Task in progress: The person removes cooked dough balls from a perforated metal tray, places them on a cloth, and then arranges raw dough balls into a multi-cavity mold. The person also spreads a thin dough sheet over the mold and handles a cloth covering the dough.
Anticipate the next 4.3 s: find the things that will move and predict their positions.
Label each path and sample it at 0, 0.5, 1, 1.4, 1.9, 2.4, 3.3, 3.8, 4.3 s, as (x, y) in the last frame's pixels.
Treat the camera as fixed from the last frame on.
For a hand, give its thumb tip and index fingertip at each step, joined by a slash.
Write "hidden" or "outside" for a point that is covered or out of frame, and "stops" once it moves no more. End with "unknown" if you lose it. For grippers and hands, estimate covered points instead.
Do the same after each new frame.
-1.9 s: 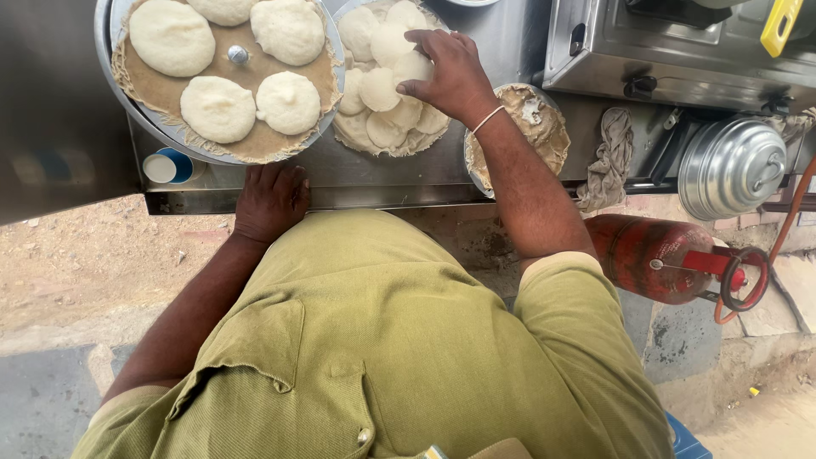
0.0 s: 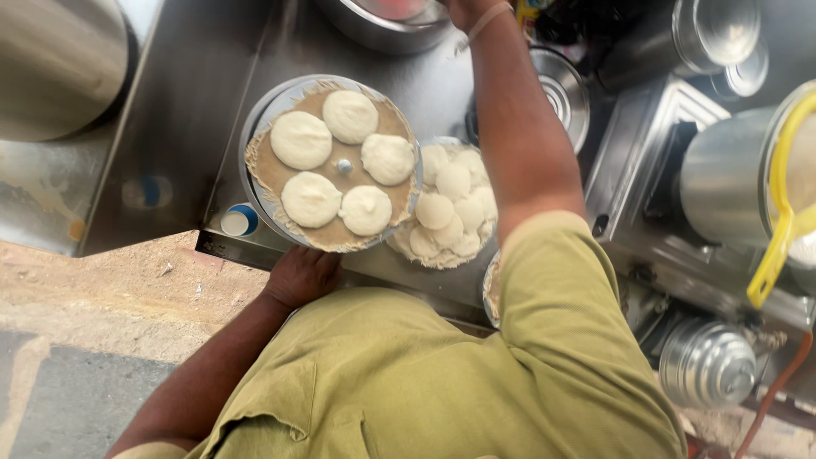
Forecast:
small white idli: (411, 205) (411, 205) (411, 205) (411, 205) (411, 211) (420, 207) (405, 93) (395, 18) hidden

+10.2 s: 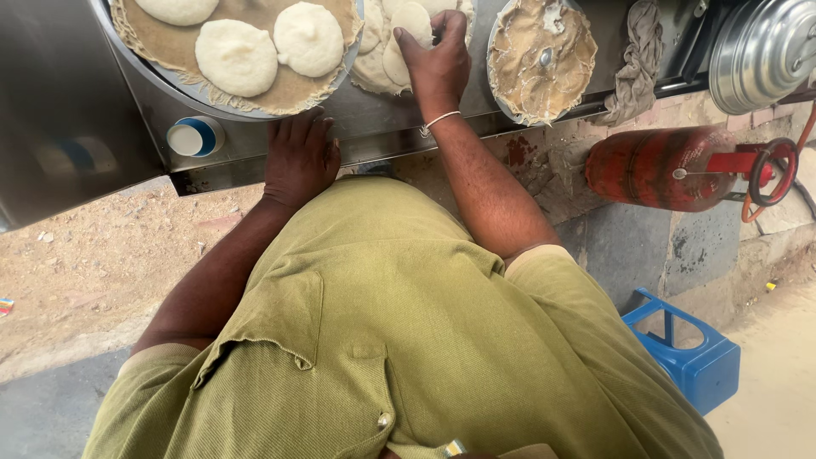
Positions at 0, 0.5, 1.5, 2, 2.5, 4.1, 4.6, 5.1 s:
small white idli: (411, 24) (405, 26) outside outside hidden hidden hidden hidden
left hand: (332, 144)/(327, 120) (331, 142)/(326, 121) (320, 137)/(312, 110) (316, 139)/(310, 127) (327, 137)/(322, 123) (328, 142)/(322, 127) (322, 140)/(314, 109) (327, 132)/(318, 123)
right hand: (397, 32)/(437, 24) (395, 35)/(409, 14) unknown

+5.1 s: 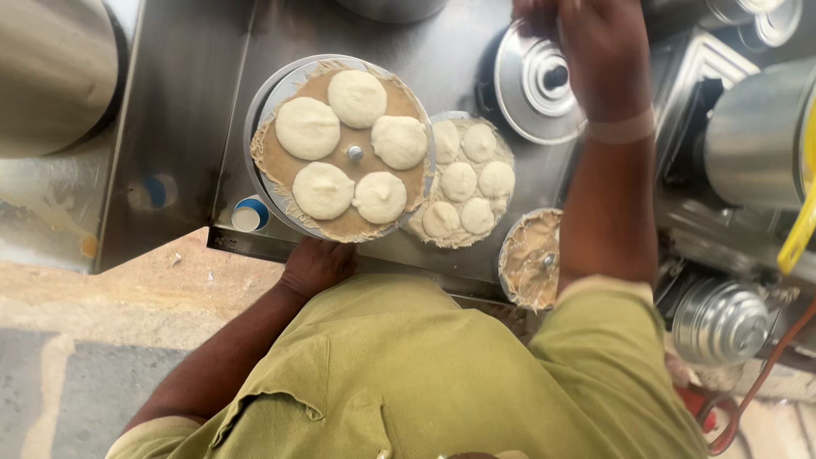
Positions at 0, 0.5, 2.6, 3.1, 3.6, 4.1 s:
left hand: (354, 255)/(350, 245) (360, 266)/(359, 253) (358, 264)/(364, 233) (357, 262)/(364, 233) (359, 261)/(358, 247) (358, 267)/(356, 250)
right hand: (564, 58)/(541, 45) (682, 347)/(688, 355) unknown

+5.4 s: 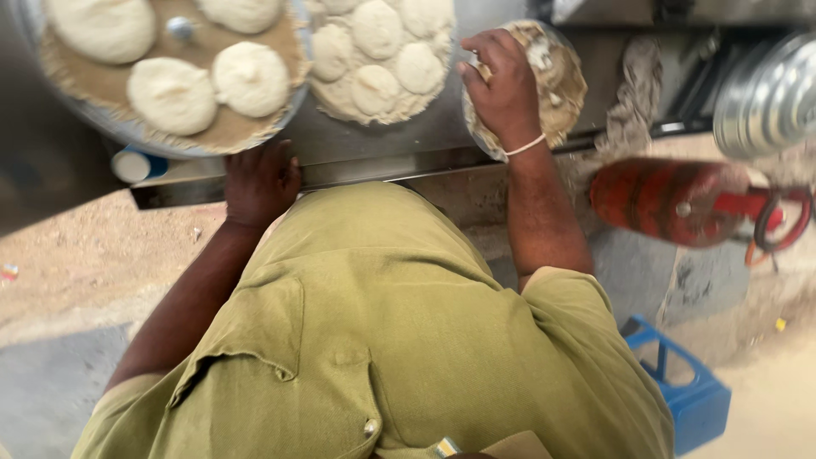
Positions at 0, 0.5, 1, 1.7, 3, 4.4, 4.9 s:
frayed brown cloth with five large idlis: (176, 46) (176, 46) (176, 46) outside outside outside (142, 0)
left hand: (294, 162)/(287, 144) (278, 178)/(275, 166) (234, 208)/(224, 200) (231, 204)/(220, 197) outside unknown
right hand: (460, 68)/(465, 46) outside outside outside outside outside outside

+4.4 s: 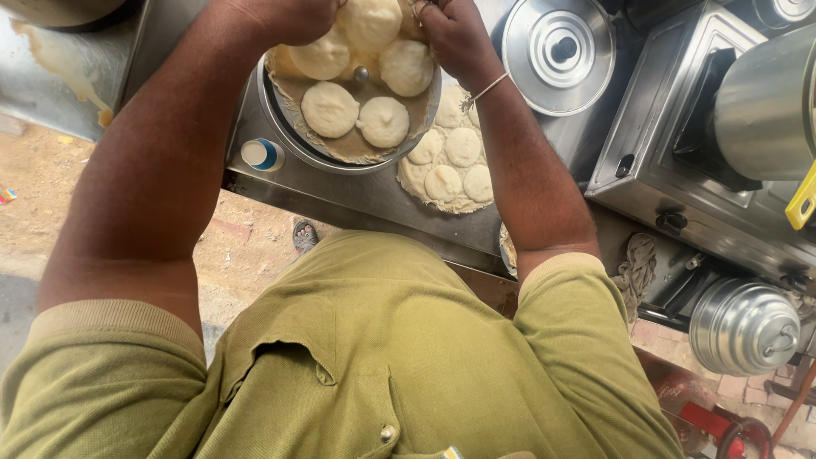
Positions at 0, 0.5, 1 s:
right hand: (418, 6)/(413, 23) (412, 86)/(411, 66) (377, 146)/(388, 147)

